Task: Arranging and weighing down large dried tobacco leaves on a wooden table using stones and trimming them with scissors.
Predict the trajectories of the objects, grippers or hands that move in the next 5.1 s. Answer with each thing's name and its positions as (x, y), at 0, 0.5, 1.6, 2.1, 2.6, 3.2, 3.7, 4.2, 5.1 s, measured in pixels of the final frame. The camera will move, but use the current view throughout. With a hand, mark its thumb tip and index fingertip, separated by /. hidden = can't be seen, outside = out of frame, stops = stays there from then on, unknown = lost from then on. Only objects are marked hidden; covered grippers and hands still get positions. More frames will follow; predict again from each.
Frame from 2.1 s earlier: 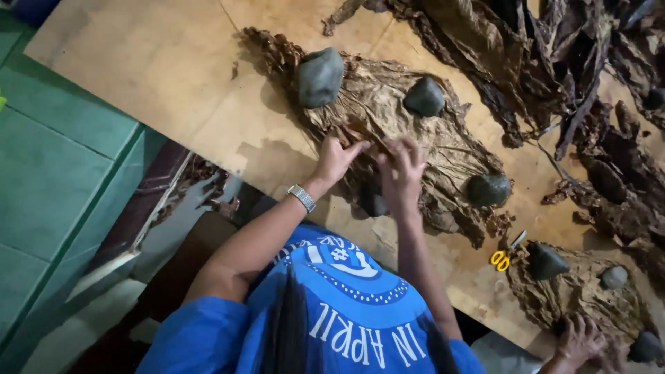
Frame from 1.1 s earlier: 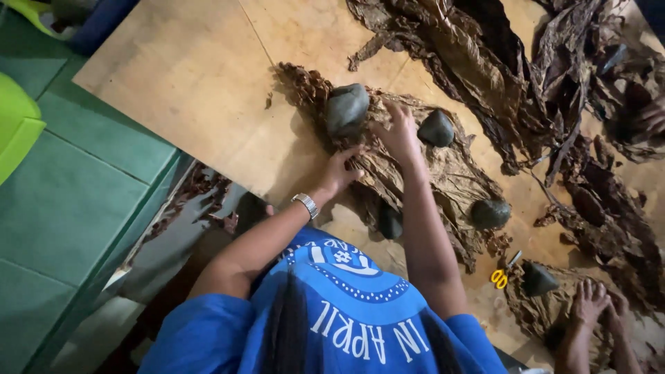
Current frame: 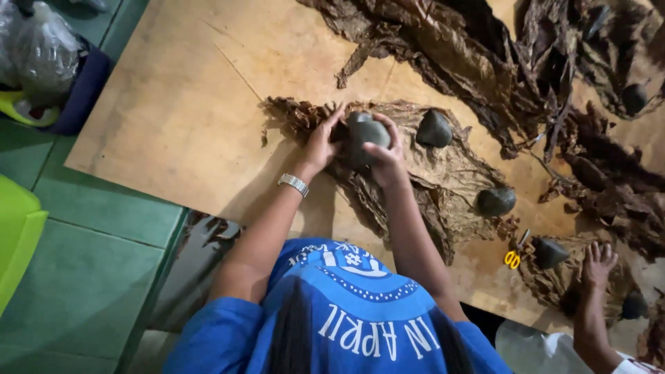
large blue-grey stone: (367, 139) (344, 126) stops
angular dark grey stone: (433, 129) (433, 129) (433, 129) (433, 129) (433, 129) (433, 129) (437, 122) (464, 130) (435, 133)
broad dried tobacco leaf: (369, 187) (378, 182) (385, 183) (396, 186) (406, 157) (414, 162) (398, 165) (388, 170) (401, 169)
left hand: (342, 148)/(347, 105) (336, 145)/(330, 108) (358, 180)/(378, 167) (384, 195)/(396, 188) (413, 201)/(422, 186) (431, 126)/(431, 126) (420, 126)/(422, 122) (415, 122)/(418, 117) (394, 195)/(398, 195)
right hand: (363, 147)/(378, 115) (325, 143)/(348, 107) (430, 184)/(438, 173) (423, 184)/(431, 178) (452, 139)/(456, 141) (473, 134)/(469, 143) (432, 124)/(445, 112) (461, 130)/(480, 109) (418, 214)/(431, 202)

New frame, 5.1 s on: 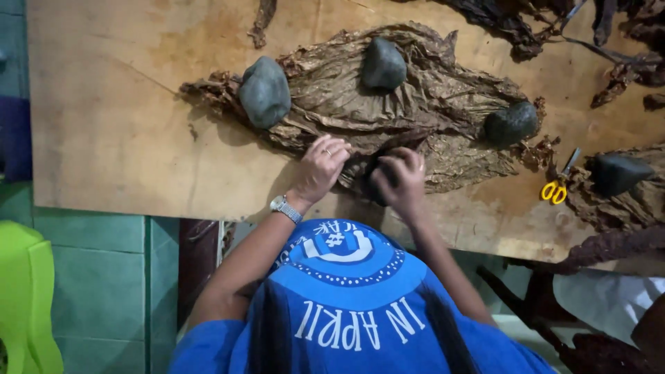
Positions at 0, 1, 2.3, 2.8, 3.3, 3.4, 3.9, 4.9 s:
flat dark stone: (380, 179) (369, 127) (357, 150) stops
broad dried tobacco leaf: (359, 123) (347, 120) (395, 127) (400, 127) (400, 132) (403, 131) (404, 124) (409, 123)
left hand: (345, 158)/(348, 157) (351, 181)/(359, 172) (331, 164)/(343, 146) (408, 177)/(430, 146) (395, 183)/(419, 172) (395, 185)/(417, 173) (442, 150)/(458, 138) (455, 161)/(493, 130)
right hand: (373, 175)/(384, 157) (359, 150)/(391, 106) (415, 169)/(433, 151) (432, 152)/(434, 153) (453, 164)/(451, 160) (465, 148)/(462, 146) (490, 118)/(500, 126) (513, 141)/(520, 139)

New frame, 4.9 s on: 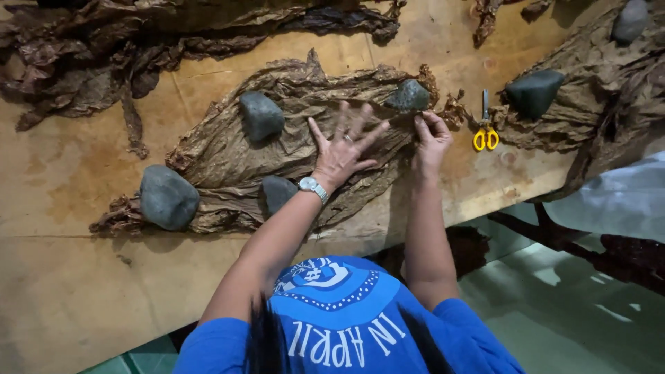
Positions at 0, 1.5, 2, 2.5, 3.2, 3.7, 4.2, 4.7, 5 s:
flat dark stone: (277, 193) (277, 193) (277, 193) (278, 202) (333, 167) (342, 170) (321, 192) (308, 200) (311, 206)
rounded speckled greenish stone: (409, 97) (394, 122) (382, 130) (389, 135) stops
broad dried tobacco leaf: (306, 156) (289, 158) (285, 167) (285, 167) (276, 184) (282, 174) (280, 168) stops
left hand: (374, 162)/(385, 123) (370, 165)/(386, 143) (370, 213)/(374, 192) (248, 230)/(255, 221) (307, 229)/(304, 208) (320, 229)/(319, 229) (305, 228)/(303, 216) (295, 239)/(273, 211) (295, 242)/(273, 212)
right hand: (417, 117)/(423, 111) (383, 132)/(405, 89) (365, 144)/(382, 103) (277, 227)/(267, 189) (337, 176)/(332, 146) (324, 186)/(342, 149) (310, 218)/(305, 189) (297, 226)/(297, 191) (287, 148)/(280, 125)

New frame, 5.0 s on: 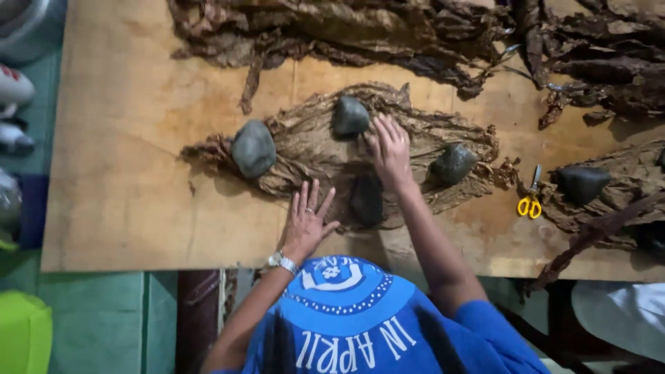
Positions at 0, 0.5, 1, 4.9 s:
left hand: (340, 224)/(334, 189) (340, 223)/(334, 189) (327, 223)/(326, 193) (401, 190)/(408, 183)
right hand: (369, 140)/(372, 119) (361, 121)/(369, 95) (329, 186)/(332, 171) (406, 102)/(408, 89)

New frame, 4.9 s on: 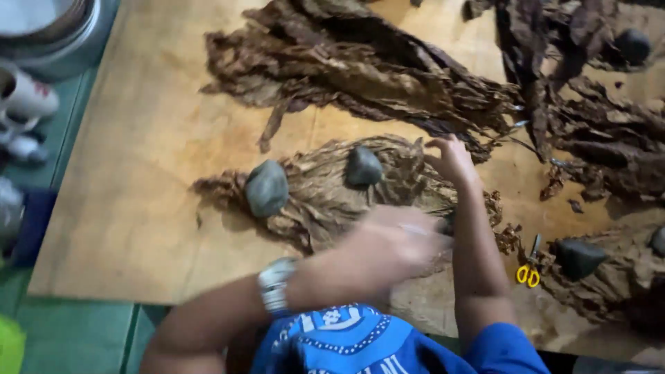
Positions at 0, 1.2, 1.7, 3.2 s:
long folded tobacco leaf: (379, 88) (392, 72) (333, 176) (325, 203)
left hand: (426, 260)/(435, 254) (354, 244)/(360, 229) (371, 237)/(368, 232) (360, 260)/(357, 255)
right hand: (422, 158)/(425, 146) (475, 161)/(479, 149) (375, 272)/(378, 247) (373, 259)/(373, 253)

